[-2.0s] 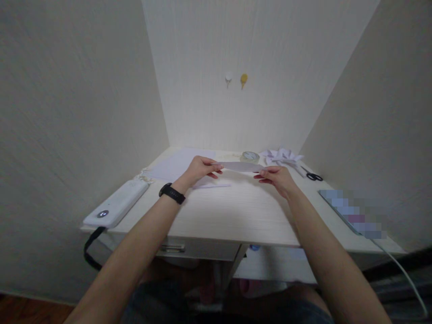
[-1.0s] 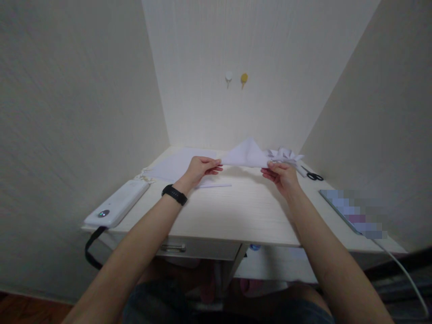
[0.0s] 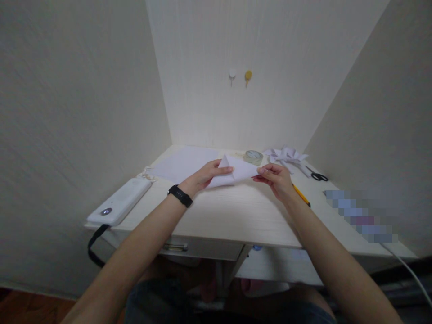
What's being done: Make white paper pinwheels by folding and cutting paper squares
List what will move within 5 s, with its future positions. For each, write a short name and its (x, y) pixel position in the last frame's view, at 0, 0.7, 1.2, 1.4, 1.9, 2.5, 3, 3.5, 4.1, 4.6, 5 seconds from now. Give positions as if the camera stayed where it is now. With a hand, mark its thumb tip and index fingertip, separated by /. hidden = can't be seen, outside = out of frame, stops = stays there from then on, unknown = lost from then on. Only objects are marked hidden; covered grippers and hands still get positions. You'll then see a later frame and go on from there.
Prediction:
folded white paper triangle: (236, 172) (238, 168) (244, 168) (246, 169) (249, 168) (249, 168) (250, 168) (249, 168) (243, 164) (242, 170) (242, 168)
left hand: (234, 171)/(237, 167) (233, 162)/(225, 151) (236, 165)/(233, 160) (237, 166)/(234, 162) (238, 166)/(235, 163) (239, 165)/(236, 162) (238, 166)/(237, 162) (238, 165)/(236, 161) (230, 156)/(229, 157) (240, 161)/(240, 155) (238, 162)/(241, 153)
right hand: (259, 170)/(261, 171) (237, 170)/(238, 167) (241, 169)/(246, 163) (242, 168)/(248, 161) (243, 168)/(252, 160) (244, 168)/(253, 160) (244, 168)/(253, 160) (247, 164)/(253, 159) (245, 146)/(247, 147) (245, 149)/(247, 150) (248, 145)/(251, 145)

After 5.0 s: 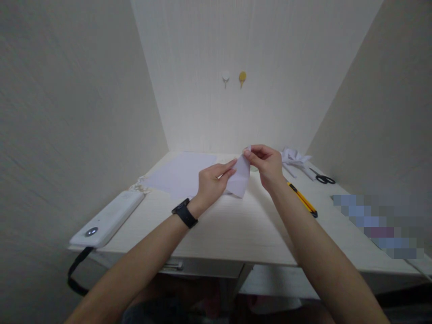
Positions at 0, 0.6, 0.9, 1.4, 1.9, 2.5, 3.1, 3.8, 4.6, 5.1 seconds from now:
folded white paper triangle: (239, 177) (240, 178) (239, 178) (240, 178) (241, 180) (243, 183) (242, 186) (238, 186) (235, 182) (231, 176)
left hand: (234, 170)/(237, 161) (235, 170)/(238, 161) (235, 171)/(239, 162) (234, 170)/(240, 162) (235, 172)/(241, 164) (237, 173)/(243, 166) (235, 173)/(236, 165) (233, 173)/(230, 171) (231, 172)/(227, 170) (226, 168)/(221, 167)
right hand: (244, 152)/(247, 151) (247, 149)/(249, 150) (247, 149)/(249, 150) (248, 149)/(249, 150) (251, 149)/(252, 151) (252, 149)/(254, 152) (245, 154)/(247, 158) (236, 161)/(241, 169) (234, 164)/(241, 171) (233, 167)/(240, 172)

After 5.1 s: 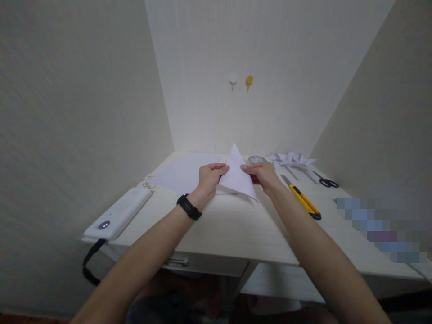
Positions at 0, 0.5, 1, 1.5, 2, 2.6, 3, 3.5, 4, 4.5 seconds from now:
folded white paper triangle: (237, 176) (232, 190) (244, 197) (229, 189) (239, 192) (241, 214) (229, 207) (241, 216) (232, 182) (225, 183)
left hand: (232, 168)/(228, 167) (229, 160)/(227, 166) (237, 167)/(237, 171) (225, 160)/(225, 165) (225, 170)/(220, 174) (230, 202)/(229, 202) (216, 198)/(217, 196) (223, 201)/(221, 200) (219, 158)/(220, 166) (223, 157)/(215, 168)
right hand: (239, 167)/(246, 172) (233, 180)/(239, 185) (232, 175)/(233, 179) (233, 180)/(234, 181) (241, 183)/(241, 183) (239, 201)/(239, 204) (244, 197)/(242, 199) (234, 205)/(238, 209) (234, 173)/(236, 178) (229, 176)/(231, 178)

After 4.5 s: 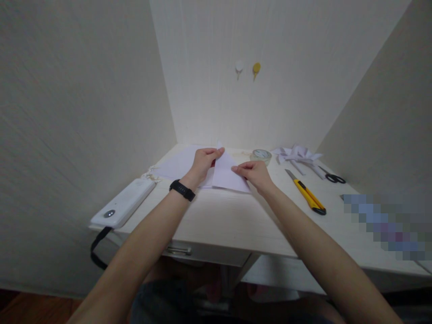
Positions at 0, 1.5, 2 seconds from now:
folded white paper triangle: (227, 176) (237, 166) (237, 165)
left hand: (226, 149)/(218, 160) (233, 165)/(224, 173) (232, 164)/(225, 173)
right hand: (232, 168)/(234, 171) (243, 164)/(246, 164) (243, 163)/(247, 164)

